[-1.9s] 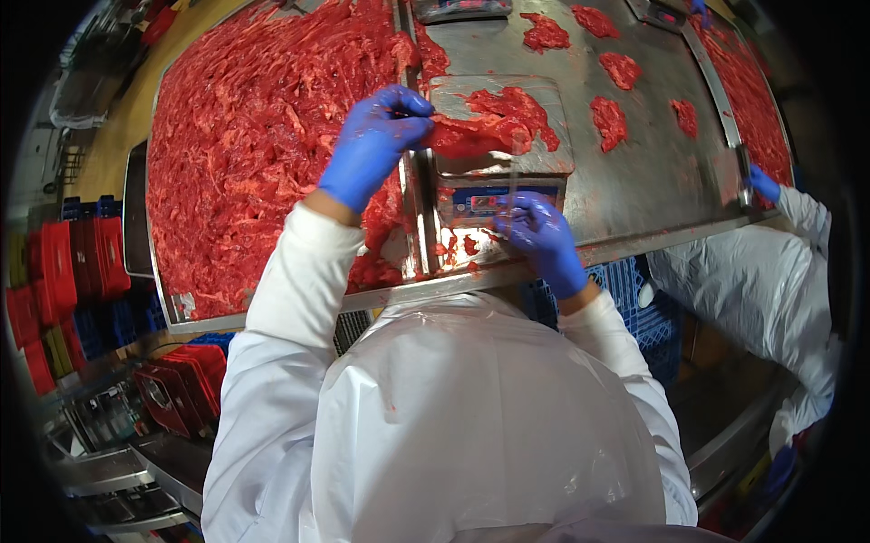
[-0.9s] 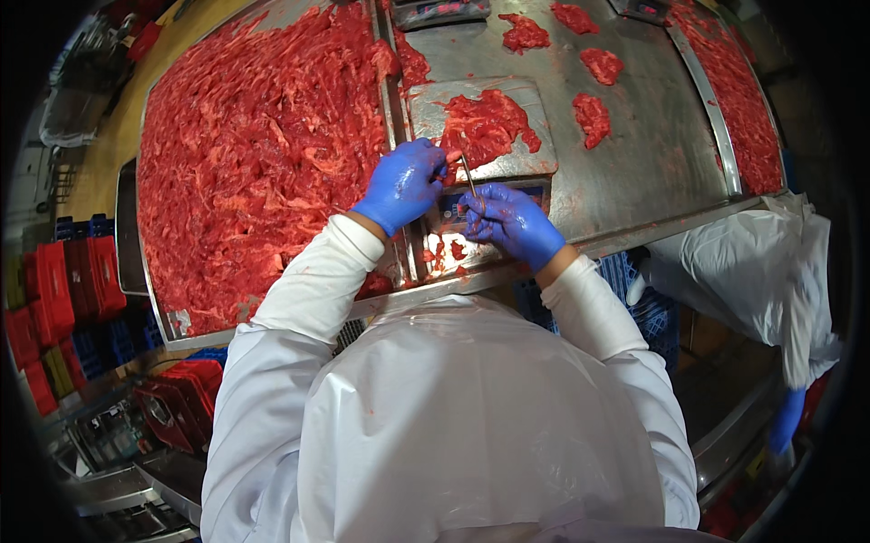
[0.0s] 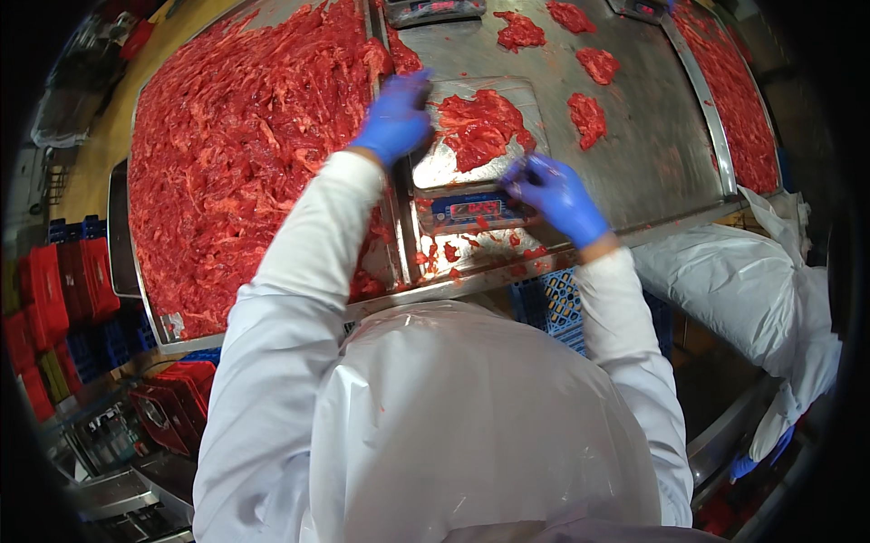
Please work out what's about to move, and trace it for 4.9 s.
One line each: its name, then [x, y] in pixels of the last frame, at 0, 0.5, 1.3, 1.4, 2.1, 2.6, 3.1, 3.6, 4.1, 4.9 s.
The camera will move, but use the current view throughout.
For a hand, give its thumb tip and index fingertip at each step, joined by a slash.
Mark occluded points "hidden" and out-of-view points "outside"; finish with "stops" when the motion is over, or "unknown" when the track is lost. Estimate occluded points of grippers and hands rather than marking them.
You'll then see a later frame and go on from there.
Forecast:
metal scissors: [523, 163] [528, 197] [533, 243] [527, 245] [531, 236] [523, 243] [554, 240] [438, 230] [511, 184] [462, 176]
portion of raw red meat: [483, 128] [483, 137] [610, 197] [610, 197] [610, 197] hidden hidden hidden hidden hidden
left hand: [430, 113]/[426, 76] [474, 180]/[453, 101] [309, 112]/[283, 105] [330, 143]/[306, 144] [502, 148]/[500, 124] [363, 303]/[383, 277] [352, 175]/[348, 156] [389, 212]/[391, 204] [438, 165]/[435, 154] [428, 203]/[429, 191]
right hand: [511, 184]/[510, 175] [494, 117]/[517, 88] [511, 259]/[547, 214] [504, 263]/[535, 213] [502, 260]/[535, 211] [501, 262]/[532, 213] [536, 257]/[556, 229] [432, 247]/[431, 246] [501, 218]/[495, 199] [472, 202]/[467, 202]

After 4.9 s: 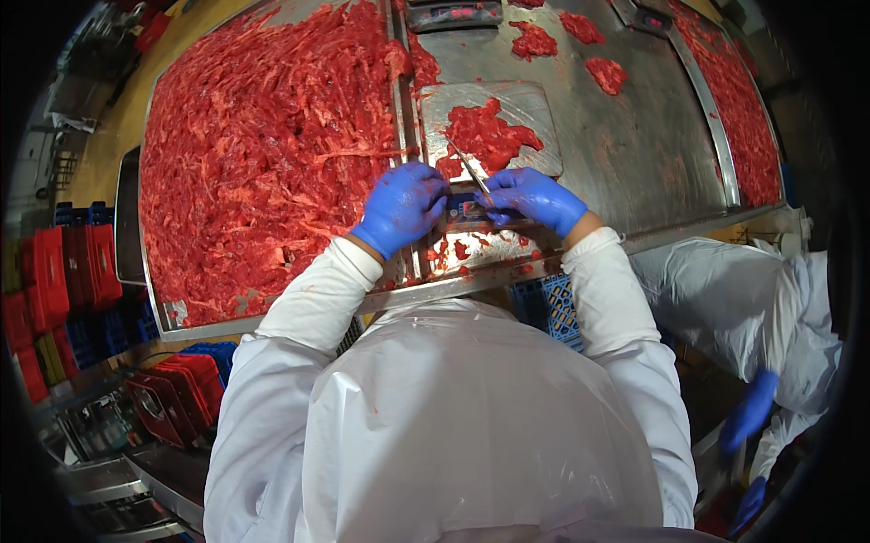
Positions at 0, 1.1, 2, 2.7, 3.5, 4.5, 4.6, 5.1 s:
metal scissors: [474, 175] hidden [552, 226] [553, 223] [516, 234] [542, 207] [563, 221] [516, 191]
portion of raw red meat: [487, 137] [618, 112] [618, 112] [618, 112] hidden hidden hidden hidden
portion of raw red meat: hidden hidden hidden [386, 222] [484, 133] [490, 137] [490, 137] [498, 137]
left hand: [441, 200]/[442, 188] [401, 153]/[399, 126] [281, 114]/[259, 114] [364, 211]/[378, 201] [489, 126]/[497, 102] [404, 147]/[397, 122] [351, 153]/[343, 141] [439, 178]/[439, 167]
right hand: [483, 200]/[479, 201] [433, 220]/[427, 180] [538, 246]/[555, 231] [538, 242]/[552, 227] [510, 255]/[520, 235] [544, 234]/[539, 225] [571, 230]/[567, 220] [516, 220]/[508, 215]

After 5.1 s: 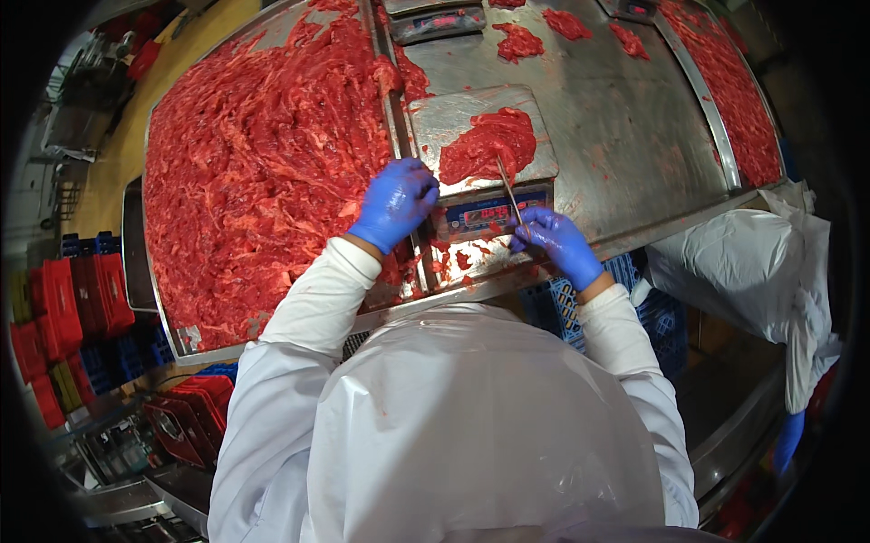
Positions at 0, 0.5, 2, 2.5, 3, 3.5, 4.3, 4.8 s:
metal scissors: [513, 198] [477, 190] [488, 172] [481, 181] [574, 195] [569, 202] [561, 213] [541, 224]
portion of raw red meat: hidden hidden hidden hidden hidden hidden [421, 166] [460, 151]
left hand: [436, 193]/[435, 181] [448, 201]/[446, 184] [444, 202]/[444, 194] [412, 210]/[411, 204] [404, 134]/[389, 103] [418, 196]/[419, 159] [440, 155]/[433, 145] [389, 179]/[376, 157]
right hand: [515, 227]/[507, 223] [483, 212]/[476, 216] [497, 186]/[484, 193] [480, 194]/[474, 195] [567, 213]/[563, 208] [453, 210]/[445, 179] [548, 232]/[554, 225] [536, 250]/[538, 238]

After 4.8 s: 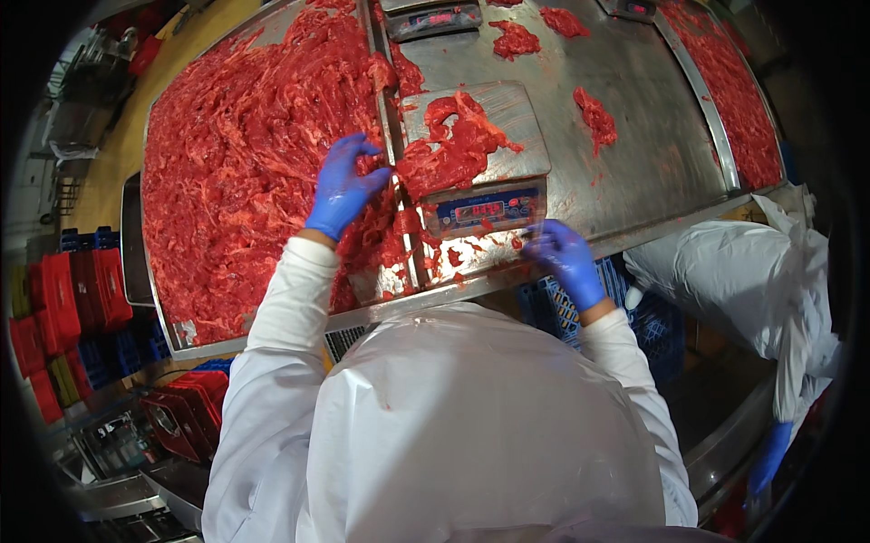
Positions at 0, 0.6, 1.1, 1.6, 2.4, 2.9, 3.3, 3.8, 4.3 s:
metal scissors: [534, 221] [456, 186] [443, 170] [488, 167] [604, 233] [504, 206] [441, 218] [539, 191] [496, 176]
portion of raw red meat: [453, 147] [466, 138] [459, 136] [477, 131] stops
left hand: [381, 174]/[369, 152] [427, 185]/[423, 178] [411, 185]/[405, 179] [325, 213]/[323, 200] [299, 183]/[291, 178] [433, 187]/[426, 174] [381, 209]/[378, 200] [436, 167]/[434, 155] [458, 197]/[461, 183]
right hand: [528, 247]/[531, 236] [471, 199]/[459, 214] [453, 183]/[452, 194] [505, 187]/[489, 190] [588, 257]/[587, 247] [507, 228]/[499, 229] [451, 238]/[446, 238] [554, 229]/[542, 214] [509, 207]/[503, 205]

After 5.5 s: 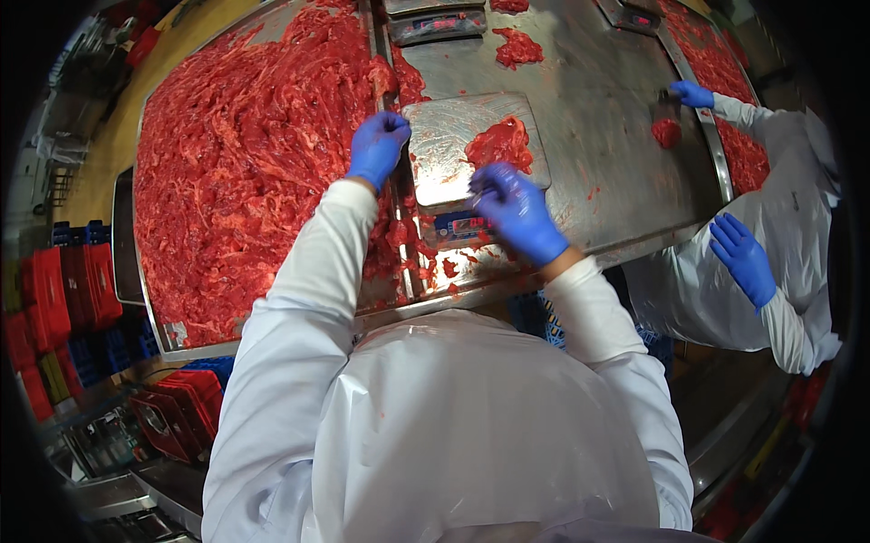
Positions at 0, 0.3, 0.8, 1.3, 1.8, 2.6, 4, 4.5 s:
metal scissors: [478, 194] [512, 209] [552, 228] [523, 247] [524, 243] [441, 202] [459, 231] [534, 239]
portion of raw red meat: [500, 145] [549, 116] [599, 114] [599, 114] [599, 114] hidden hidden hidden
portion of raw red meat: hidden hidden hidden [473, 135] [506, 146] [474, 140] [487, 142] [487, 142]
left hand: [408, 130]/[405, 124] [384, 213]/[382, 199] [371, 192]/[368, 188] [381, 267]/[385, 259] [496, 165]/[502, 141] [422, 223]/[415, 214] [397, 215]/[392, 203] [390, 223]/[384, 224]
right hand: [470, 204]/[471, 184] [505, 136]/[519, 110] [539, 242]/[559, 220] [513, 266]/[525, 242] [512, 262]/[525, 240] [447, 192]/[440, 208] [475, 271]/[478, 257] [534, 272]/[528, 264]

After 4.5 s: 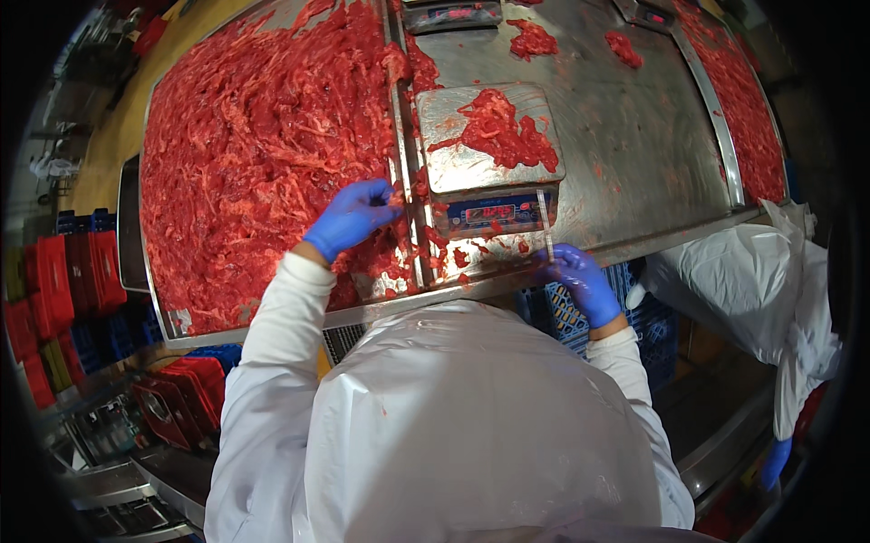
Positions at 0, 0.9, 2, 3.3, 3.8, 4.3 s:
metal scissors: [546, 231] [523, 132] hidden [568, 212] [524, 205] [506, 206]
portion of raw red meat: [503, 132] [511, 129] [528, 125] [597, 136] [597, 136] hidden
left hand: [400, 212]/[394, 213] [482, 142]/[497, 102] [381, 231]/[378, 207] [367, 191]/[364, 185] [440, 188]/[438, 172] [442, 196]/[442, 178]
right hand: [546, 264]/[540, 256] [505, 146]/[537, 119] [463, 142]/[474, 109] [547, 231]/[551, 221] [529, 229]/[521, 226] [519, 234]/[508, 233]

